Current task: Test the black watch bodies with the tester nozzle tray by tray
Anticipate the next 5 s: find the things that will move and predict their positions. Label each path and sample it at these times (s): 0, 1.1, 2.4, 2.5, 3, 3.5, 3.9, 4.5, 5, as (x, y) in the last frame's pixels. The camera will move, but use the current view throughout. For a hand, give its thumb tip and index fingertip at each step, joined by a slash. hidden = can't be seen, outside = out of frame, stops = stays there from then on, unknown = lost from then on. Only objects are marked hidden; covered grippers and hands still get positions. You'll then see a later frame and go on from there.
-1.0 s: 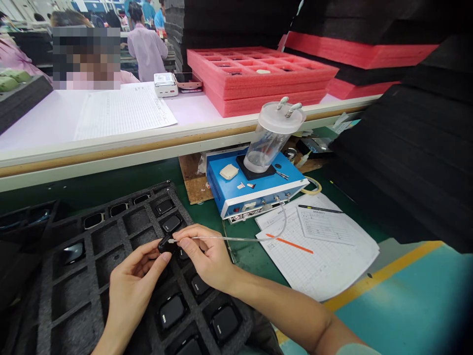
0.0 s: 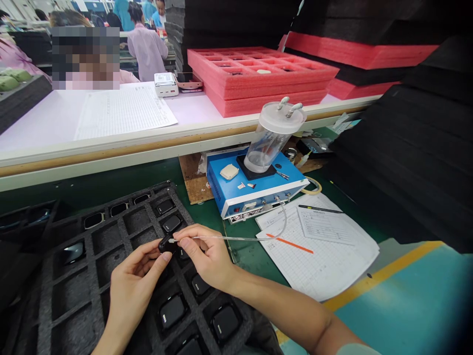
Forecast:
black watch body: (166, 243) (147, 254) (145, 243) stops
black watch body: (72, 252) (72, 252) (168, 249) (169, 249) (169, 249) (169, 250) (169, 246) (169, 242) (169, 241)
tester nozzle with clear tube: (229, 239) (226, 250) (225, 250) (224, 250) (223, 249) (222, 249) (224, 243) (229, 239) (229, 238)
left hand: (174, 254)/(164, 243) (135, 258)/(143, 242) (168, 257)/(170, 244) (169, 257)/(170, 244) (169, 256)/(171, 244) (170, 256)/(172, 243) (169, 253)/(167, 240) (171, 250)/(166, 238) (173, 244)/(167, 231)
right hand: (181, 241)/(174, 242) (188, 249)/(182, 251) (188, 248)/(180, 248) (188, 248)/(180, 248) (189, 247)/(180, 248) (188, 246)/(180, 248) (185, 242)/(178, 243) (185, 238)/(176, 238) (184, 239)/(177, 238)

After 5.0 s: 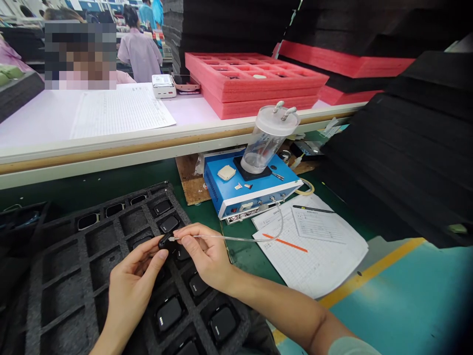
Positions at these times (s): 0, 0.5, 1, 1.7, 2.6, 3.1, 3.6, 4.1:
black watch body: (167, 242) (167, 241) (168, 243) (167, 244) (168, 244) (161, 254) (153, 276) (83, 315)
tester nozzle with clear tube: (228, 238) (227, 238) (227, 239) (228, 240) (229, 239) (230, 249) (233, 254) (220, 269)
left hand: (171, 245)/(165, 232) (170, 251)/(164, 239) (170, 251)/(164, 239) (170, 251)/(165, 239) (170, 252)/(165, 240) (159, 249)/(165, 238) (167, 280)/(161, 259) (100, 301)/(101, 275)
right hand: (183, 239)/(175, 238) (184, 238)/(175, 238) (183, 238)/(175, 240) (183, 239)/(175, 240) (183, 239)/(174, 241) (176, 249)/(172, 250) (171, 268)/(172, 271) (182, 288)/(187, 304)

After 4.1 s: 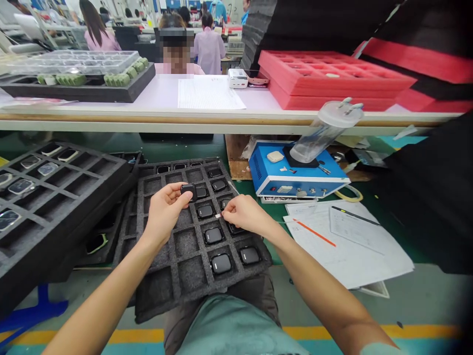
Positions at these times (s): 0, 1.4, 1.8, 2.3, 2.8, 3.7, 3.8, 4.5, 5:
black watch body: (188, 192) (224, 189) (228, 193) (229, 193) (233, 191) (208, 182) (212, 182) (219, 182) (220, 182)
tester nozzle with clear tube: (259, 211) (272, 203) (269, 205) (265, 207) (262, 210) (267, 190) (266, 195) (267, 191) (267, 191)
small dark red tape piece: (293, 171) (230, 187) hidden hidden hidden hidden hidden hidden hidden
left hand: (195, 191)/(189, 185) (228, 187)/(226, 182) (232, 193)/(230, 186) (231, 192)/(230, 186) (235, 189)/(233, 184) (212, 180)/(208, 177) (214, 181)/(210, 176) (221, 187)/(215, 178) (222, 187)/(216, 178)
right hand: (227, 216)/(230, 225) (238, 188)/(239, 190) (236, 196)/(237, 196) (234, 194)/(235, 192) (245, 198)/(244, 194) (236, 176)/(234, 170) (234, 178)/(232, 172) (240, 181)/(234, 178) (240, 180)/(234, 179)

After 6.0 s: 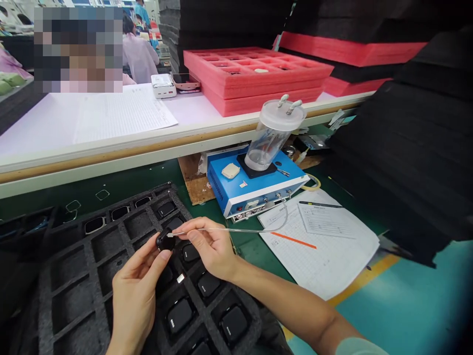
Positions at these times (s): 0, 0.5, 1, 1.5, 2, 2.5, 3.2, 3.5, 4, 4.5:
black watch body: (166, 241) (166, 240) (166, 240) (166, 240) (165, 240) (152, 247) (154, 258) (154, 264) stops
tester nozzle with clear tube: (232, 230) (233, 230) (233, 229) (233, 229) (232, 229) (229, 260) stops
orange stick tool: (294, 240) (294, 240) (294, 240) (294, 240) (294, 240) (294, 240) (267, 238) (197, 259) stops
left hand: (169, 248)/(158, 233) (169, 247)/(158, 234) (169, 248)/(158, 235) (169, 248)/(157, 235) (167, 247)/(157, 234) (169, 246)/(153, 231) (143, 252)/(167, 243) (146, 254)/(167, 252) (148, 256)/(166, 256) (147, 257)/(165, 259)
right hand: (189, 233)/(180, 233) (188, 233)/(181, 232) (188, 234)/(180, 232) (187, 234)/(180, 232) (188, 234)/(181, 232) (272, 288)/(263, 288) (276, 245)/(271, 245) (195, 263)/(190, 268) stops

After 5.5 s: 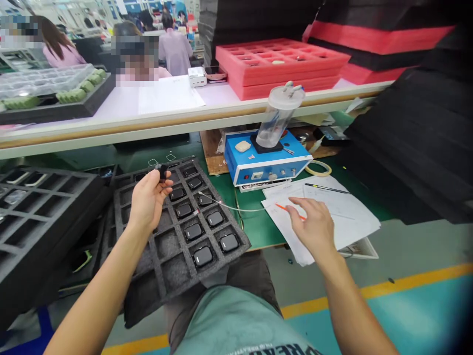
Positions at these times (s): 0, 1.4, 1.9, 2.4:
black watch body: (162, 174) outside hidden hidden
orange stick tool: (291, 212) hidden hidden (295, 223)
left hand: (160, 170)/(165, 172) outside outside (297, 93)/(280, 94)
right hand: (281, 206)/(277, 201) (277, 117)/(270, 110) unknown

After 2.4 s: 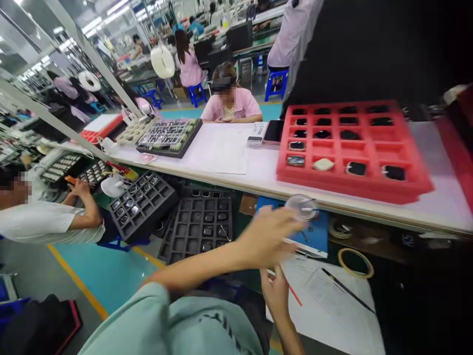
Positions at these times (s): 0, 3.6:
black foam tray: (140, 202) (127, 208)
left hand: (280, 238)/(280, 224) (101, 228)/(101, 227)
right hand: (262, 263)/(262, 262) (178, 243)/(178, 237)

